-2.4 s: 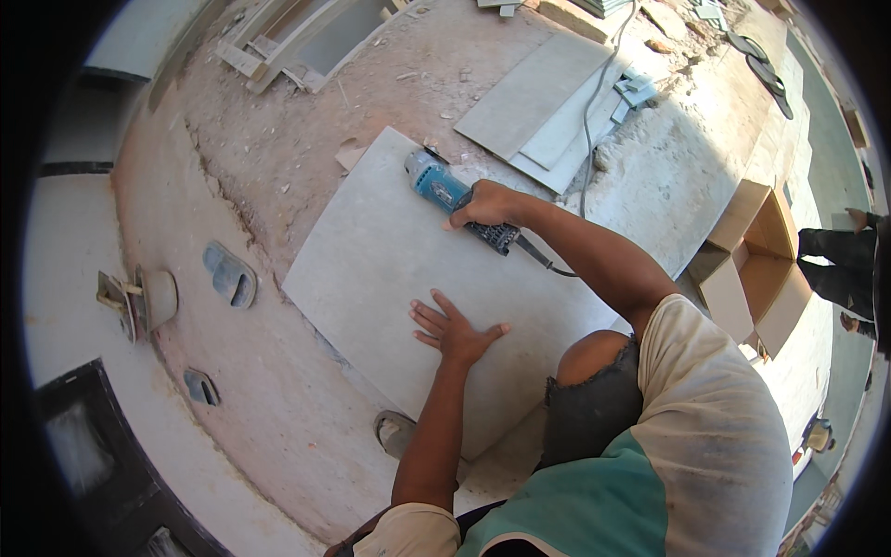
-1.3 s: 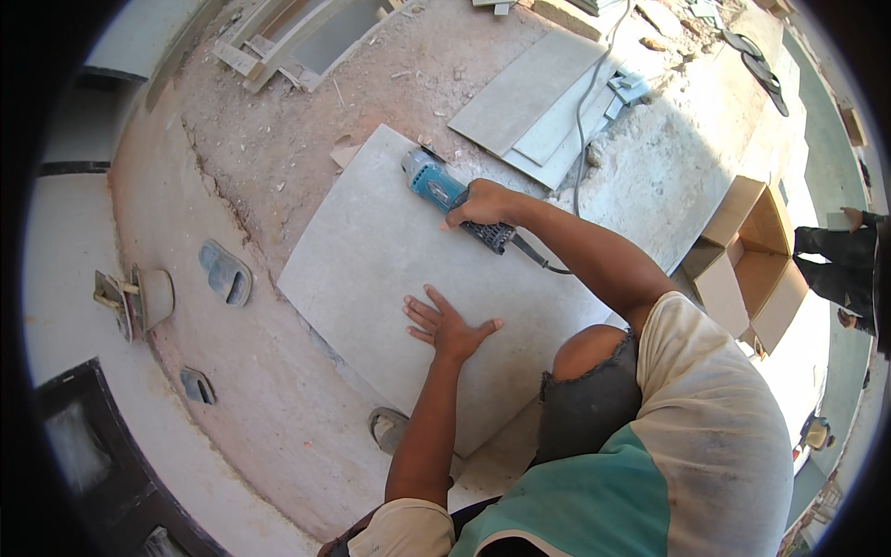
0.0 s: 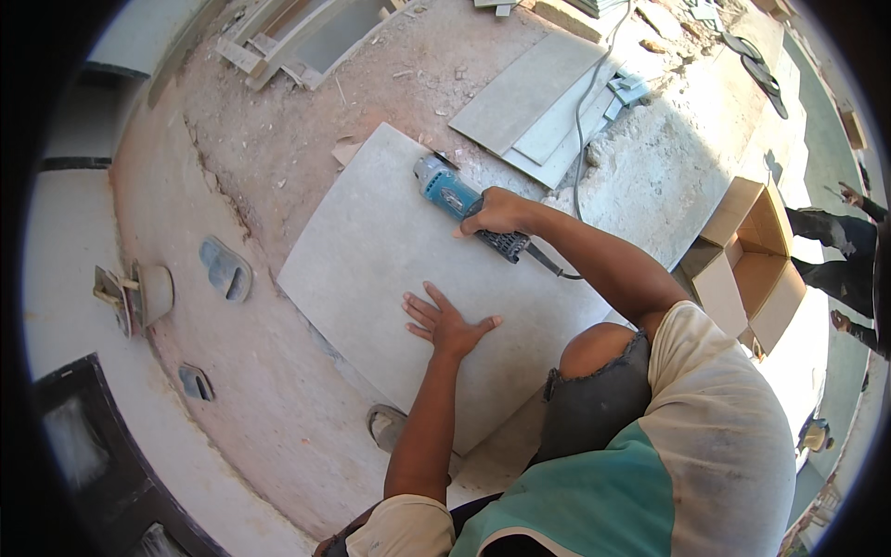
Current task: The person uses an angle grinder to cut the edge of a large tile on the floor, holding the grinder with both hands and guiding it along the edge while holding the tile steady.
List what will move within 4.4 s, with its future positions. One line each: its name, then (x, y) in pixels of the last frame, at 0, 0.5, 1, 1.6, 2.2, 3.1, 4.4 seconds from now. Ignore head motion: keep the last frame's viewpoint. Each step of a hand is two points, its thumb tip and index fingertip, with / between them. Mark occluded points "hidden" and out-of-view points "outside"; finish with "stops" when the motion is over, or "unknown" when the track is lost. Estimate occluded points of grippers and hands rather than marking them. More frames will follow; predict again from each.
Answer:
blue corded angle grinder: (466, 206) (466, 206) (467, 206) (471, 210) (472, 210) (480, 217) (493, 227)
right hand: (461, 235)/(486, 221) (461, 235)/(486, 220) (462, 236)/(487, 223) (467, 242)/(491, 221) (468, 242)/(492, 229) (477, 249)/(499, 235) (488, 259)/(512, 246)

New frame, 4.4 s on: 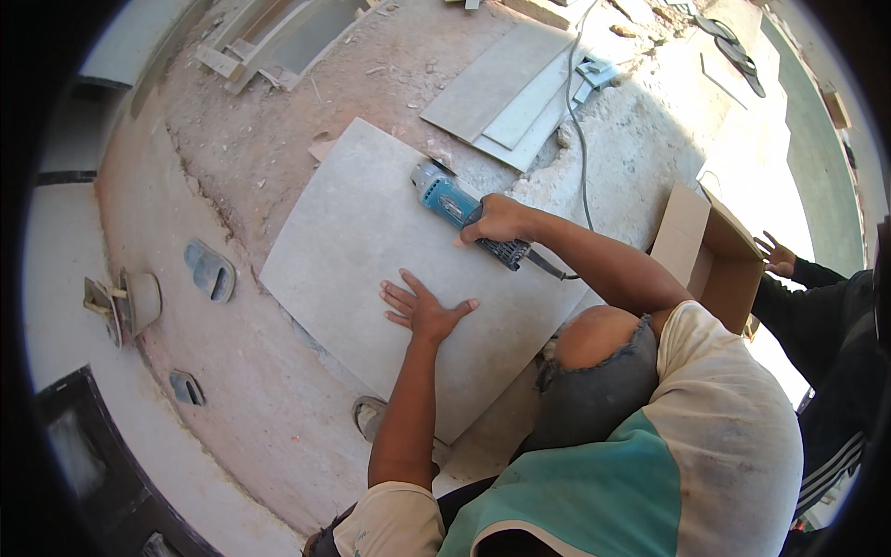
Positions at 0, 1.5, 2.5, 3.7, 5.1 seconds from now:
blue corded angle grinder: (465, 212) (481, 224) (495, 234) (379, 154) (367, 147)
right hand: (461, 243)/(486, 230) (479, 257)/(499, 239) (490, 266)/(515, 253) (371, 180)/(397, 171) (357, 170)/(384, 158)

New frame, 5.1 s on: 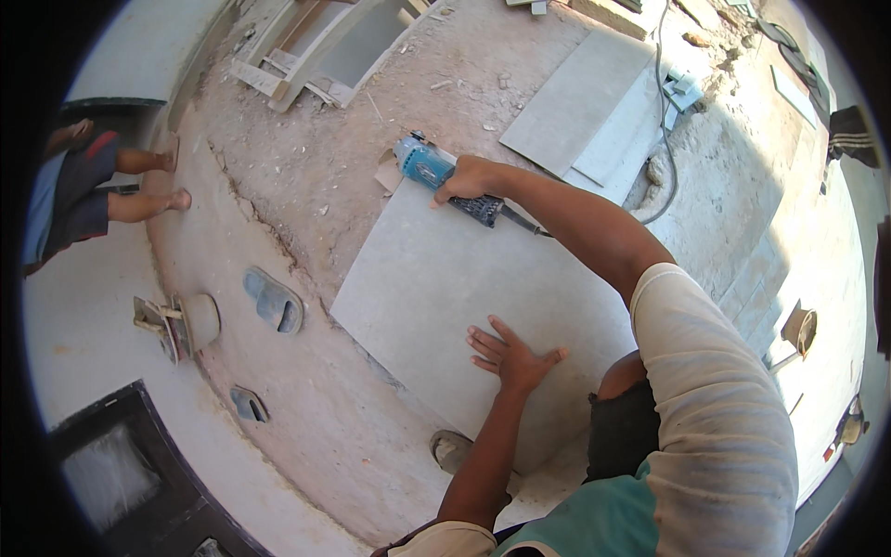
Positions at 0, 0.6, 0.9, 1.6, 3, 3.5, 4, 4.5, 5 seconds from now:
blue corded angle grinder: (444, 178) (459, 186) (469, 192) (491, 208) (514, 224) (519, 228) (528, 235) (540, 243) (549, 250)
right hand: (436, 207)/(462, 187) (452, 217)/(477, 199) (462, 225)/(487, 203) (486, 239)/(512, 220) (511, 258)/(533, 239) (515, 261)/(535, 242) (527, 270)/(546, 246) (538, 278)/(556, 256) (549, 285)/(566, 269)

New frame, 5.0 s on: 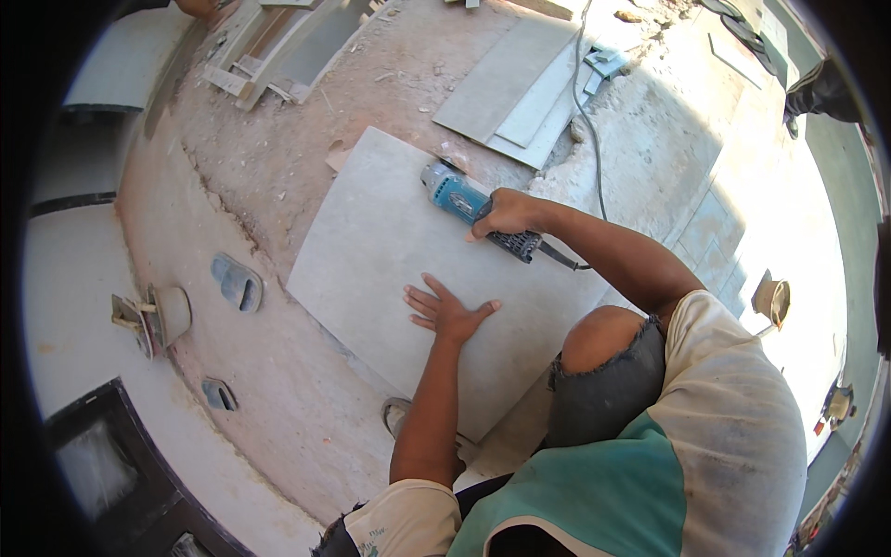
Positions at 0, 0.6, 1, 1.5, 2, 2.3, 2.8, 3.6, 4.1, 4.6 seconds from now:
blue corded angle grinder: (476, 209) (488, 217) (493, 220) (503, 227) (510, 234) (515, 238) (522, 241) (536, 255) (551, 235) (600, 220)
right hand: (475, 239)/(496, 228) (486, 248)/(506, 236) (491, 252)/(514, 239) (500, 259)/(523, 247) (509, 264)/(531, 254) (514, 269)/(536, 258) (521, 274)/(543, 261) (538, 286)/(557, 273) (550, 270)/(565, 248) (597, 258)/(607, 240)

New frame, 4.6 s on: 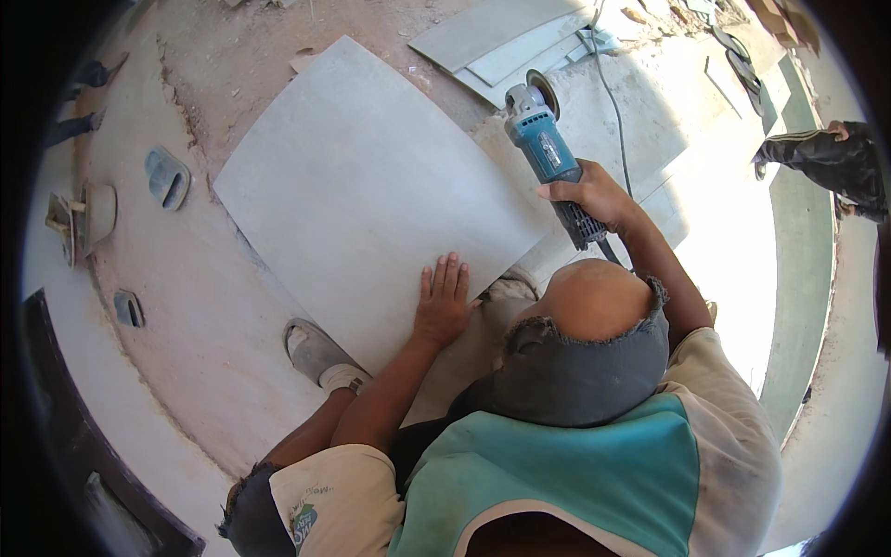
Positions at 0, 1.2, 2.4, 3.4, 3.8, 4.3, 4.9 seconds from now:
blue corded angle grinder: (553, 162) (456, 164) (471, 181) (496, 210) (508, 221) (517, 235) (530, 249)
left hand: (477, 302)/(463, 265) (470, 298)/(459, 266) (468, 297)/(456, 266) (467, 295)/(456, 265) (462, 293)/(453, 264) (458, 294)/(449, 265) (451, 295)/(445, 266)
right hand: (543, 194)/(554, 185) (447, 197)/(472, 187) (468, 218)/(490, 197) (495, 245)/(511, 223) (511, 254)/(521, 234) (518, 265)/(532, 251) (531, 283)/(542, 268)

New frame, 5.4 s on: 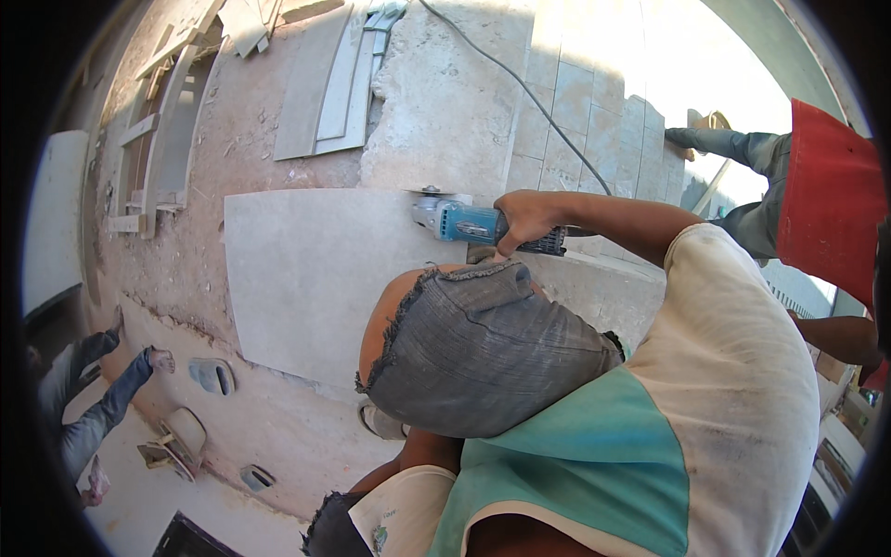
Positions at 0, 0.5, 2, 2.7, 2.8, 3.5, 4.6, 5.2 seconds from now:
blue corded angle grinder: (486, 227) (500, 227) (253, 210) (246, 212) (246, 212) (246, 210) (254, 211) (262, 210)
left hand: (451, 307)/(427, 289) (451, 307)/(428, 289) (480, 304)/(466, 282) (485, 307)/(467, 285) (485, 307)/(467, 285) (485, 305)/(467, 283) (479, 303)/(462, 280) (477, 302)/(460, 280)
right hand: (504, 257)/(512, 228) (517, 258)/(521, 232) (257, 234)/(276, 207) (249, 236)/(268, 209) (249, 236)/(269, 209) (250, 234)/(266, 206) (256, 235)/(276, 206) (265, 234)/(284, 205)

